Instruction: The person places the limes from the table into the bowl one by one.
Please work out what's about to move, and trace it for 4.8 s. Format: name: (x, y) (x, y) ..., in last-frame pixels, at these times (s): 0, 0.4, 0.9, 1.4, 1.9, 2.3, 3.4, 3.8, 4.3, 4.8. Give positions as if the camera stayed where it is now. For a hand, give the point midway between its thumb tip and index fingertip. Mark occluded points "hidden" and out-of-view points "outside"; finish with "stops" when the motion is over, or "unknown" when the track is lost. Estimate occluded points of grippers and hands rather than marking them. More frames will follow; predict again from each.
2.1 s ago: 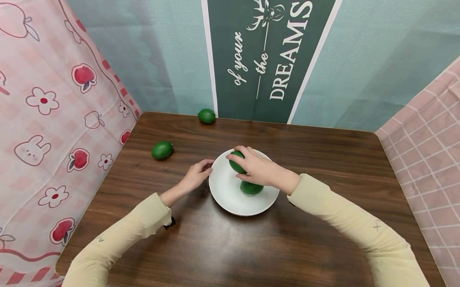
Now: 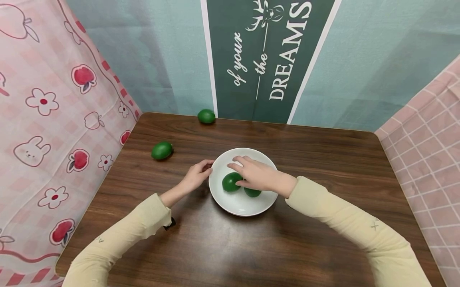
right hand: (236, 176) (246, 170) (256, 167) (265, 163) (272, 161) (277, 159) (278, 164) stops

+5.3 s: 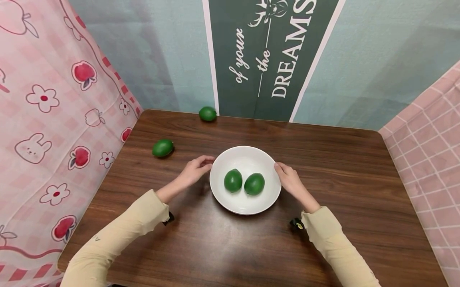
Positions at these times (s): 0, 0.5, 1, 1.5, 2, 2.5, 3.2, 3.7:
left hand: (216, 162) (207, 154) (199, 149) (188, 143) (182, 139) (176, 138) (172, 141) (171, 142)

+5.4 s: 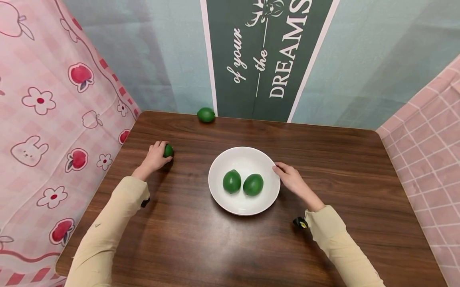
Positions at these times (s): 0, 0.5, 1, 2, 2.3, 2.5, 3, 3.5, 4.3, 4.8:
green lime: (165, 151) (169, 150) (173, 149) (181, 149) (185, 150) (187, 150) (194, 150) (200, 151) (210, 153) (218, 155)
left hand: (172, 150) (175, 148) (180, 147) (191, 148) (194, 149) (197, 149) (204, 149) (210, 150) (221, 153) (228, 155)

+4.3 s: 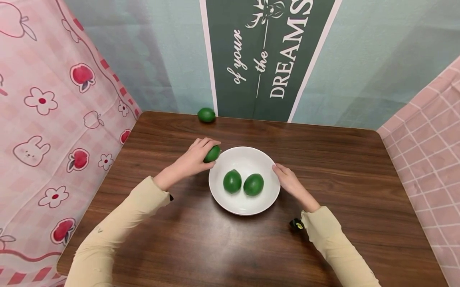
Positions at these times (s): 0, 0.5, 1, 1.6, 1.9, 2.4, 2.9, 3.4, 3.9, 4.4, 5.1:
green lime: (211, 153) (218, 156) (225, 159) (232, 164) (235, 168) (239, 177) (243, 186) (244, 191) stops
left hand: (221, 153) (229, 156) (235, 159) (243, 165) (245, 169) (251, 181) (254, 189) (255, 195) (253, 191) (249, 182) (241, 167)

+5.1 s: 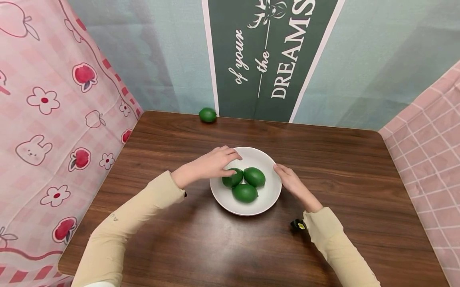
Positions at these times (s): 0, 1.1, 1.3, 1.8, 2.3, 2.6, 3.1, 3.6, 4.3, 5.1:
left hand: (243, 167) (231, 142) (229, 137) (227, 127) (226, 117) (224, 114) (222, 111) (219, 112) (217, 113) (214, 116)

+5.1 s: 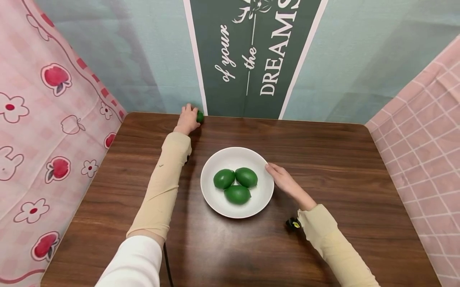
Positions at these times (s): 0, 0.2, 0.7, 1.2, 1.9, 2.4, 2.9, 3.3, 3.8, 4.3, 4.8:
green lime: (196, 116) (196, 117) (196, 122) (195, 122) (197, 120) (197, 120) (202, 123) (205, 128) (211, 137) (216, 152) (220, 167)
left hand: (202, 115) (201, 116) (202, 121) (200, 121) (203, 119) (205, 119) (210, 122) (215, 127) (221, 138) (227, 154) (229, 169)

